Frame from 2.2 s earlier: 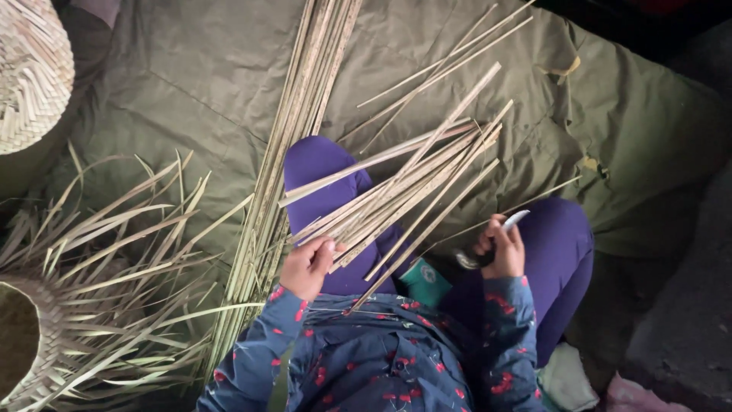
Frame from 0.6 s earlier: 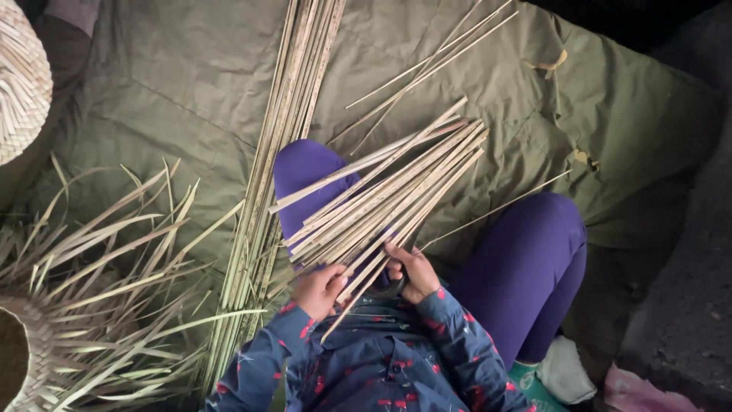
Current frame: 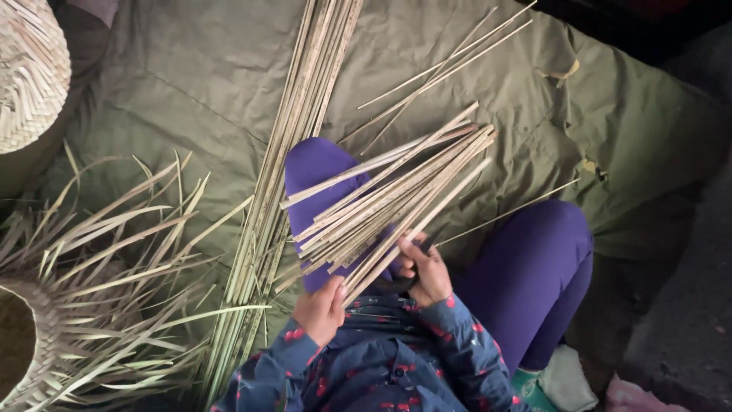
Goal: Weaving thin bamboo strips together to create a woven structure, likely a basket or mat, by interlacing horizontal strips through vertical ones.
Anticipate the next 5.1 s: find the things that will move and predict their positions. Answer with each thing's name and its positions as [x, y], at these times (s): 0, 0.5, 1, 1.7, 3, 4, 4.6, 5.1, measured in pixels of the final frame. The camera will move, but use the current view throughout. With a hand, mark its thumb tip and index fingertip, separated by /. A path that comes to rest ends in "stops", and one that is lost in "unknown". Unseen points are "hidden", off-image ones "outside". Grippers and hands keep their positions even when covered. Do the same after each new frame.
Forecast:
curved knife with dark handle: [412, 272] [430, 255] [406, 245] [404, 254] [404, 258] [421, 287] [515, 214] hidden
bundle of short bamboo strips: [395, 200] [406, 199] [403, 203] [401, 213] [427, 194] [407, 221] [444, 223] [444, 223]
small bunch of bamboo strips: [412, 229] [415, 175] [391, 162] [386, 157] [382, 162] stops
left hand: [340, 289]/[344, 284] [319, 257]/[317, 247] [318, 216]/[315, 206] [304, 200]/[295, 189] [386, 239]/[380, 214] [333, 246]/[332, 229] [365, 266]/[357, 264] [347, 278]/[343, 282]
right hand: [404, 245]/[402, 235] [426, 223]/[426, 215] [413, 196]/[410, 209] [410, 206]/[412, 220] [406, 221]/[411, 229] [432, 262]/[423, 252] [538, 205]/[516, 214] [545, 184]/[540, 195]

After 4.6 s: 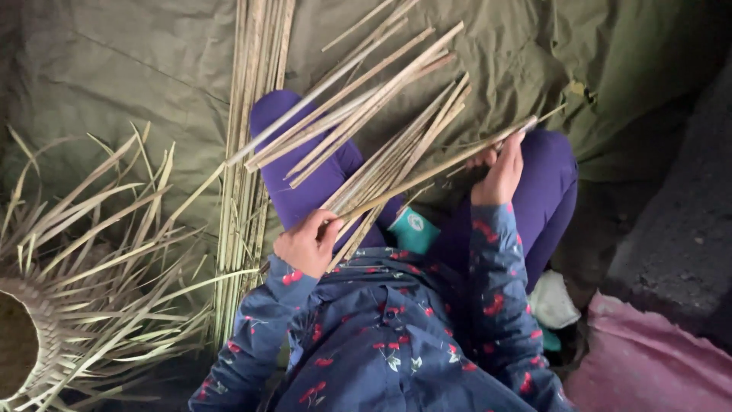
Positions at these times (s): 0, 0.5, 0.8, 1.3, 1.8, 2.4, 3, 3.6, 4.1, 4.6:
curved knife with dark handle: [499, 147] hidden hidden hidden hidden hidden hidden hidden [411, 225] [396, 216]
single bamboo strip: [435, 172] [433, 179] [433, 178] [437, 181] [439, 180] [431, 196] [451, 154] [478, 143] [537, 165] [489, 177]
left hand: [343, 222]/[336, 221] [328, 237]/[324, 242] [323, 236]/[323, 237] [319, 238]/[313, 237] [319, 239]/[310, 241] [308, 253]/[304, 246] [376, 265]/[371, 275] [412, 249]/[416, 270] [408, 219]/[403, 235] [308, 164]/[292, 172]
right hand: [523, 132]/[501, 146] [529, 108]/[524, 121] [538, 107]/[534, 123] [558, 112]/[552, 127] [563, 115]/[554, 134] [550, 137]/[550, 133] [426, 180]/[421, 183] [436, 191]/[439, 202] [422, 215]/[411, 228] [401, 216]/[402, 243]

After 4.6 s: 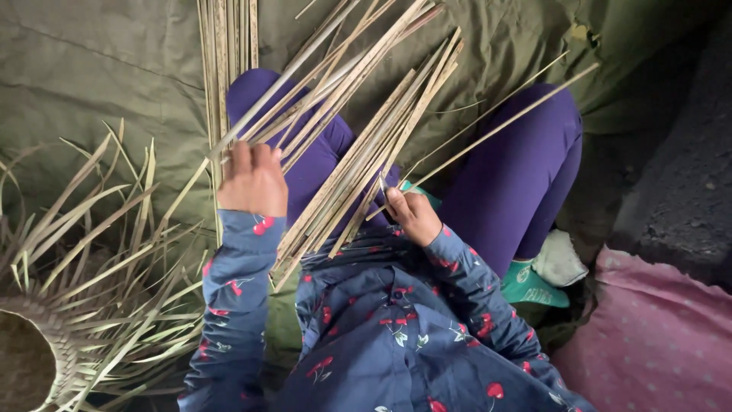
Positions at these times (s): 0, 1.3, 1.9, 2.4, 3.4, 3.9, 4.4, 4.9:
curved knife with dark handle: [385, 192] [410, 191] [413, 197] [414, 199] [381, 204] [427, 198] [456, 156] [407, 180]
bundle of short bamboo strips: [366, 154] [366, 154] [385, 127] [376, 143] [379, 140] [372, 157] stops
small bunch of bamboo strips: [332, 80] [326, 55] [302, 77] stops
single bamboo strip: [483, 140] [349, 177] hidden hidden hidden hidden hidden hidden
single bamboo strip: hidden hidden hidden hidden hidden [393, 110] [431, 147] [323, 80]
left hand: [281, 147]/[264, 157] [268, 100]/[258, 95] [330, 189]/[326, 187] [351, 173]/[341, 134] [349, 188]/[353, 177] [354, 180]/[359, 170] [328, 211]/[331, 201] [275, 166]/[276, 171]
right hand: [390, 192]/[394, 220] [400, 175]/[398, 180] [410, 174]/[404, 164] [411, 174]/[408, 164] [373, 159]/[377, 165] [415, 180]/[412, 173] [451, 131]/[449, 134] [401, 156]/[395, 152]

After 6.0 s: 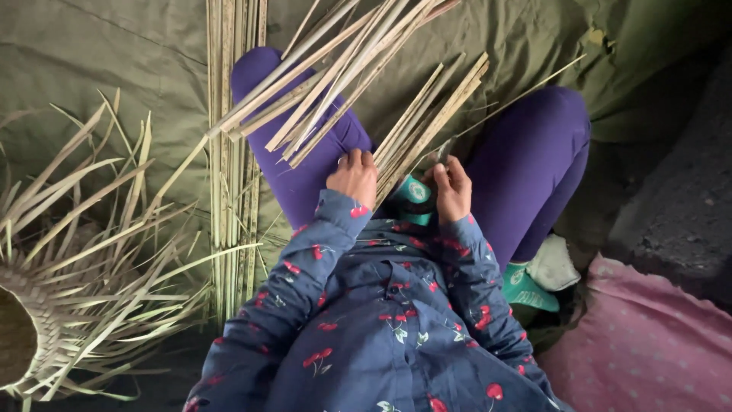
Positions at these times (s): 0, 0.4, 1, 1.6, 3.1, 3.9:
curved knife with dark handle: [437, 174] [440, 176] [443, 174] [440, 180] [398, 210] [428, 187]
bundle of short bamboo strips: [417, 126] [411, 143] stops
single bamboo strip: hidden [413, 107] [426, 66] [383, 99] hidden hidden
left hand: [372, 169]/[365, 163] [372, 170]/[364, 162] [366, 130]/[371, 104] [326, 168]/[326, 169] [358, 198]/[346, 193] [339, 154]/[335, 150]
right hand: [438, 165]/[433, 160] [444, 162]/[434, 166] [448, 160]/[438, 165] [446, 162]/[436, 166] [395, 182]/[387, 182] [432, 167]/[421, 173]

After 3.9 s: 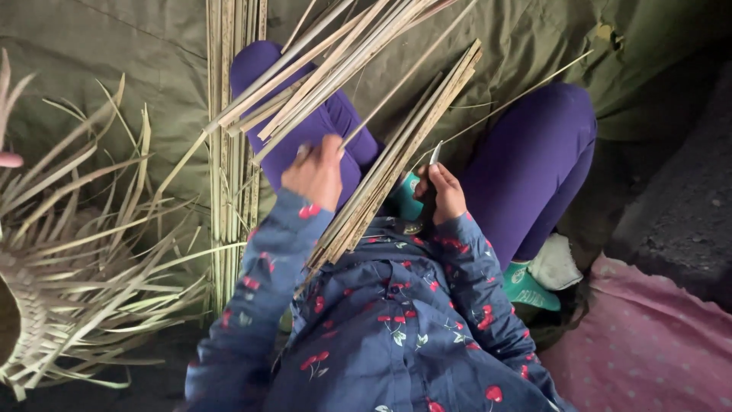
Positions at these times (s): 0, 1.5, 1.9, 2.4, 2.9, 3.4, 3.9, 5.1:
curved knife with dark handle: [429, 185] [525, 94] [494, 129] [414, 174] [415, 181] [418, 187] [411, 189] [408, 170]
bundle of short bamboo strips: [395, 160] [395, 160] [395, 160] [426, 135] [422, 131] [398, 155] [424, 110] [363, 130]
single bamboo strip: [406, 76] [385, 90] [385, 90] [385, 90] [385, 90] hidden hidden hidden
single bamboo strip: hidden [461, 101] [435, 58] [391, 100] hidden hidden hidden hidden
left hand: [339, 152]/[335, 148] [346, 146]/[343, 139] [365, 112]/[378, 102] [386, 182]/[379, 162] [368, 158]/[379, 141] [345, 142]/[348, 121] [384, 160]/[386, 156] [365, 180]/[365, 172]
right hand: [433, 166]/[422, 172] [523, 73]/[516, 79] [493, 109]/[499, 116] [402, 152]/[407, 161] [402, 161]/[409, 165] [414, 166]/[422, 165] [397, 170]/[402, 168] [396, 142]/[401, 151]

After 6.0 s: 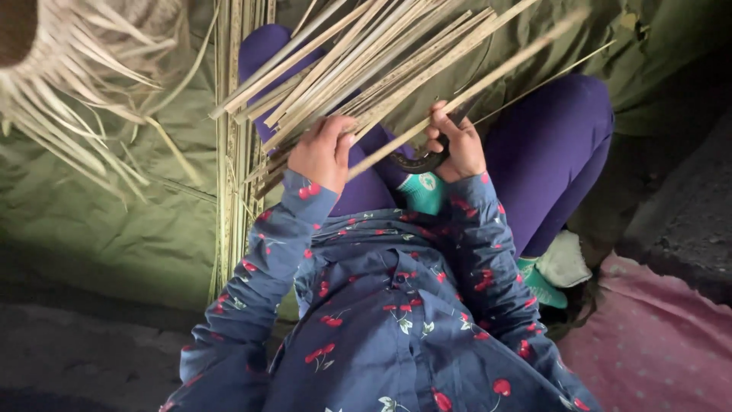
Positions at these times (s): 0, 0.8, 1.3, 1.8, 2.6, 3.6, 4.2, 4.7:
curved knife with dark handle: [440, 142] [467, 128] [475, 126] [444, 160] [454, 158] [463, 141] [472, 141] [434, 158]
single bamboo strip: [463, 96] [498, 76] [465, 97] [412, 94] [395, 107] hidden hidden hidden
single bamboo strip: hidden hidden hidden hidden hidden [455, 58] [482, 75] [500, 87]
left hand: [351, 137]/[352, 124] [380, 158]/[381, 147] [331, 175]/[335, 164] [321, 146]/[321, 129] [416, 151]/[408, 145] [387, 135]/[398, 140] [423, 148]/[430, 141] [417, 153]/[421, 156]
right hand: [437, 110]/[435, 104] [460, 96]/[464, 84] [463, 108]/[486, 83] [437, 144]/[447, 126] [448, 139]/[452, 127] [471, 122]/[469, 110] [470, 134]/[466, 136] [436, 151]/[425, 137]

